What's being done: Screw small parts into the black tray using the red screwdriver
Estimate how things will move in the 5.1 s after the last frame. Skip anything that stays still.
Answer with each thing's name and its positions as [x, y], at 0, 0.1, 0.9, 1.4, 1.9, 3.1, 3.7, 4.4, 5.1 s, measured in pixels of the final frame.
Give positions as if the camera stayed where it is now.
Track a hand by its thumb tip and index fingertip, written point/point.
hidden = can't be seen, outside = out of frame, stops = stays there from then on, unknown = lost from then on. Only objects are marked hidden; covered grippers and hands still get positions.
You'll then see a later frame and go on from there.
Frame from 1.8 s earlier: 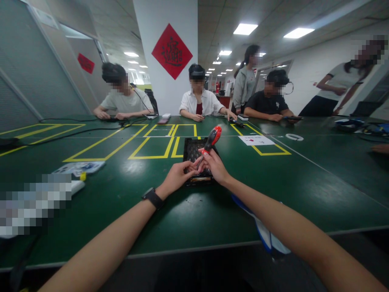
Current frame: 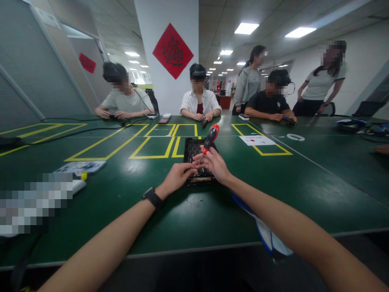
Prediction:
red and black screwdriver: [207, 145] [207, 145] [211, 145] [208, 144] [214, 146] [212, 147] [222, 148] [216, 151] [220, 149]
left hand: [196, 170]/[198, 173] [197, 171]/[198, 172] [198, 171]/[198, 171] [196, 170]/[197, 170] [197, 172]/[196, 171] [197, 171]/[193, 174] [184, 162]/[189, 161] [185, 165]/[191, 166] [190, 165]/[193, 165]
right hand: [207, 152]/[202, 148] [205, 153]/[203, 150] [206, 153]/[206, 150] [207, 152]/[202, 149] [207, 153]/[201, 149] [205, 153]/[204, 151] [217, 149]/[216, 147] [209, 153]/[207, 152] [214, 149]/[212, 153]

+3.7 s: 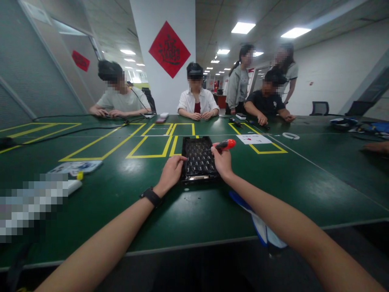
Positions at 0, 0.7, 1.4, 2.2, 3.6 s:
left hand: [182, 161]/[187, 160] [183, 164]/[189, 164] [188, 164]/[191, 164] [193, 167]/[194, 164] [191, 170]/[193, 170]
right hand: [214, 147]/[213, 146] [207, 152]/[205, 151] [212, 148]/[209, 152] [215, 145]/[210, 150] [211, 146]/[209, 150]

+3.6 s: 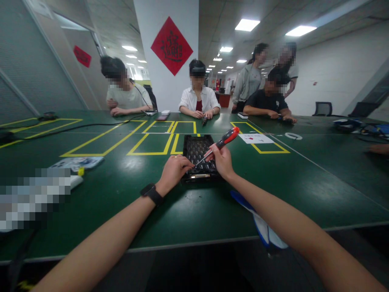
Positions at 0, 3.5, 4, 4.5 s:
red and black screwdriver: [219, 145] [225, 143] [225, 144] [226, 140]
right hand: [214, 145]/[211, 148] [219, 142]/[217, 145] [220, 141]/[218, 146] [222, 142]/[219, 146]

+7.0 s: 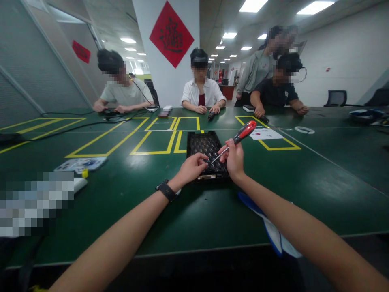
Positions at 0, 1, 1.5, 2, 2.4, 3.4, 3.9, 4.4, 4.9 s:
red and black screwdriver: [235, 141] [233, 144] [233, 144] [235, 144] [235, 144] [229, 143] stops
left hand: [207, 165]/[208, 160] [208, 167]/[209, 164] [207, 167]/[210, 165] [210, 170]/[210, 167] [210, 170]/[210, 167] [211, 173]/[211, 170] [210, 171]/[212, 169] [208, 158]/[210, 171] [208, 158]/[209, 172]
right hand: [232, 141]/[228, 144] [230, 142]/[226, 145] [229, 142]/[226, 145] [233, 141]/[228, 145] [232, 142]/[227, 145] [225, 147]/[219, 148] stops

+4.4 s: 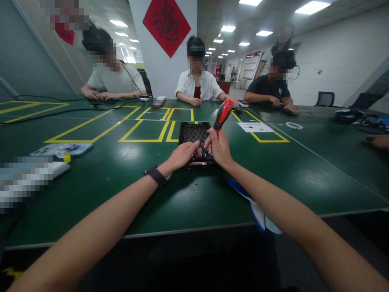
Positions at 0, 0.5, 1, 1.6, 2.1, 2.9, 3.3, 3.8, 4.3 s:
left hand: [199, 142]/[201, 156] [199, 141]/[200, 157] [198, 140]/[201, 157] [197, 139]/[201, 157] [197, 139]/[201, 156] [198, 140]/[201, 157] [201, 144]/[201, 156] [201, 147]/[201, 156] [201, 159]/[203, 158]
right hand: [213, 130]/[209, 132] [214, 130]/[209, 132] [215, 129]/[210, 131] [218, 127]/[212, 131] [217, 127]/[212, 132] [219, 126]/[213, 131] stops

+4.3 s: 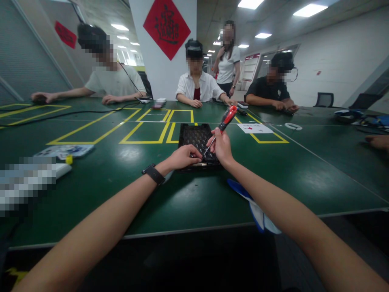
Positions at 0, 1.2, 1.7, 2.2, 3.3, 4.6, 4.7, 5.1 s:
red and black screwdriver: [222, 128] [221, 128] [221, 128] [221, 128] [219, 127] [214, 125] stops

